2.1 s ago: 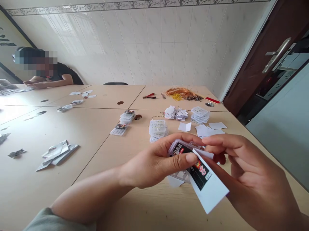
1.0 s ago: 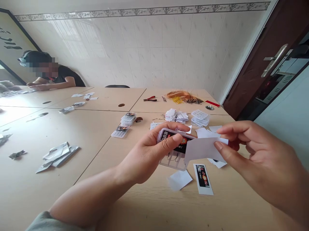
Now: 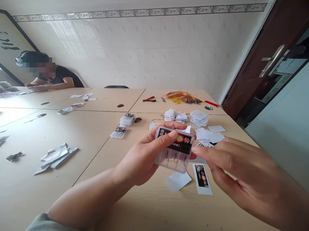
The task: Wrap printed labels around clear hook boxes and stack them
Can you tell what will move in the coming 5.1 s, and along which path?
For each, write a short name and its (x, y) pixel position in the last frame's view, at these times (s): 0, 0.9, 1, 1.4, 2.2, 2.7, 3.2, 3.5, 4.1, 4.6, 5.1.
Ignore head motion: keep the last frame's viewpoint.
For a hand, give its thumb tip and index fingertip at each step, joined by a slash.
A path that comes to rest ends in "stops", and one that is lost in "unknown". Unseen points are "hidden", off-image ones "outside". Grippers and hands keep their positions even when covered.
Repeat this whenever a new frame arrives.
clear hook box with black label: (174, 150) (131, 149) (124, 143) (121, 132) (118, 131) stops
white label backing paper: (200, 157) (203, 177) (202, 175) (202, 169) (200, 135) (184, 130) (185, 132) (185, 133) (187, 139) (187, 139) hidden
clear plastic hook box: (158, 130) (158, 130) (158, 130) (158, 130) (159, 129) (158, 128) (183, 150) (198, 169) (202, 195) (199, 211) (169, 141)
left hand: (179, 129)/(185, 127) (135, 141)/(135, 137) (129, 135)/(128, 132) (128, 125)/(125, 119) (158, 131)/(158, 123) (158, 131)/(157, 116) (177, 166)/(188, 125) (187, 169)/(196, 146) (197, 192)/(190, 189) (195, 215)/(224, 214) (176, 139)/(165, 102)
right hand: (212, 160)/(194, 153) (212, 170)/(199, 160) (209, 169)/(198, 158) (206, 162)/(199, 154) (201, 140)/(200, 138) (184, 124)/(185, 121) (188, 145)/(181, 137) (205, 169)/(207, 152) (237, 214)/(243, 229) (234, 230)/outside (205, 176)/(206, 168)

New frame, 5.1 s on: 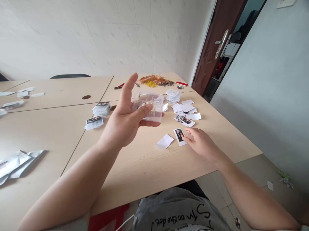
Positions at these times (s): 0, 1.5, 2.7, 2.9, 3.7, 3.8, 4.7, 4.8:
clear plastic hook box: (149, 108) (162, 119) (164, 123) (164, 124) (163, 120) (163, 120) (161, 115) (161, 115)
black printed label: (180, 136) (181, 112) (176, 113) (176, 113) (174, 117) (174, 117) (171, 116) (171, 115)
left hand: (154, 103)/(138, 77) (173, 103)/(172, 114) (170, 102)/(171, 110) (171, 103)/(172, 110) (173, 100)/(172, 112) (174, 101)/(172, 112) (170, 93)/(166, 106) (169, 92)/(165, 105)
right hand: (182, 136)/(182, 131) (182, 110)/(181, 88) (178, 106)/(180, 105) (180, 106)/(176, 100) (166, 113)/(165, 106) (168, 112)/(167, 107) (178, 105)/(175, 108) (178, 105)/(175, 108)

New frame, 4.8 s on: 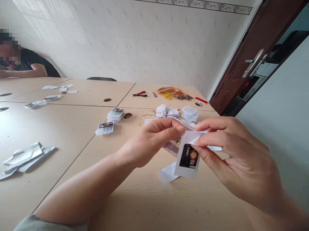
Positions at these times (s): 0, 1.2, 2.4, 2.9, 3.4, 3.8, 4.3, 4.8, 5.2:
clear plastic hook box: (174, 142) (177, 145) (176, 141) (178, 140) (188, 145) (192, 150) (187, 150) stops
black printed label: (189, 156) (193, 146) (194, 145) (197, 151) (225, 167) (210, 160) (210, 160) (207, 159) (206, 159)
left hand: (191, 125)/(182, 138) (192, 133)/(186, 141) (186, 124)/(179, 136) (197, 136)/(193, 137) (192, 143)/(191, 125) (192, 146)/(210, 124) (201, 152)/(207, 120) (195, 149)/(208, 121) (194, 149)/(208, 121)
right hand: (201, 142)/(196, 148) (195, 137)/(190, 129) (198, 143)/(195, 125) (192, 147)/(191, 145) (224, 157)/(223, 162) (216, 164)/(199, 158) (212, 161)/(193, 149) (211, 160)/(194, 147) (212, 157)/(195, 146)

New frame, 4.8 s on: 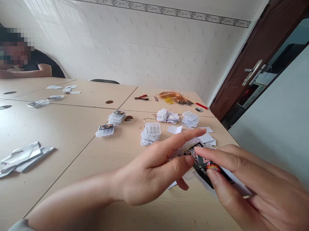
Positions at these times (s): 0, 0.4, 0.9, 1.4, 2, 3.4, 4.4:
black printed label: (208, 166) (207, 166) (206, 166) (207, 165) (207, 165) (207, 166) (194, 160)
left hand: (196, 156)/(209, 128) (195, 156)/(209, 129) (195, 157)/(209, 130) (195, 154)/(209, 128) (196, 153)/(212, 129) (195, 151)/(215, 131) (197, 146)/(194, 140)
right hand: (212, 167)/(195, 153) (213, 165)/(196, 153) (214, 166)/(197, 153) (212, 164)/(196, 152) (212, 165)/(196, 152) (202, 163)/(187, 145) (215, 160)/(212, 144)

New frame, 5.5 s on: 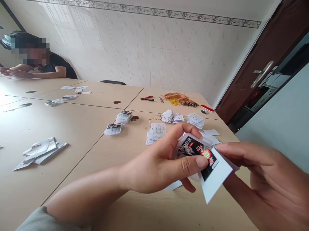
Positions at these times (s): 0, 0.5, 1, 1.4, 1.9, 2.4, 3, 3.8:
clear plastic hook box: (191, 156) (191, 150) (192, 148) hidden (194, 148) (205, 152) (207, 154) (207, 153)
black printed label: (200, 157) (193, 150) (192, 144) (200, 143) (194, 138) (205, 146) stops
white label backing paper: (217, 175) (215, 167) (225, 162) (232, 162) (228, 157) (222, 155) (226, 160) (220, 144)
left hand: (213, 159)/(203, 143) (211, 150)/(211, 155) (205, 143)/(204, 143) (199, 136)/(204, 146) (196, 131)/(198, 141) (200, 141)/(212, 144) (199, 138)/(206, 146) (197, 141)/(208, 143)
right hand: (217, 158)/(214, 155) (218, 163)/(217, 159) (230, 158)/(227, 151) (240, 157)/(238, 146) (232, 149)/(230, 140) (225, 154)/(221, 153) (237, 179)/(222, 151) (229, 149)/(225, 143)

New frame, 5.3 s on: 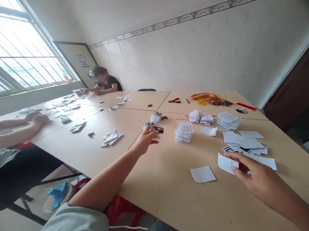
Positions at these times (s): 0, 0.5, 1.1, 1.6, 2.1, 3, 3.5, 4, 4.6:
clear plastic hook box: (155, 132) (150, 125) stops
black printed label: (157, 129) (150, 123) stops
white label backing paper: (227, 164) (226, 161) (221, 125) (210, 128) stops
clear plastic hook box: (185, 128) (185, 128) (186, 128) (186, 127) (204, 127) (205, 134) (207, 142) (206, 143) (203, 162)
black printed label: hidden hidden hidden hidden (255, 156) (244, 154) (244, 153) (248, 147) (229, 151)
left hand: (160, 129)/(159, 128) (156, 124)/(154, 117) (188, 131)/(188, 122) (188, 134)/(190, 116) (204, 131)/(198, 111) (204, 145)/(204, 118) (205, 151)/(210, 131) (203, 145)/(208, 138) (216, 143)/(212, 153)
right hand: (229, 164)/(223, 159) (229, 159)/(224, 156) (217, 127)/(218, 123) (204, 140)/(204, 133) (251, 155)/(252, 151) (238, 160)/(238, 157) (239, 158)/(240, 155) (244, 148)/(244, 145) (256, 153)/(245, 135)

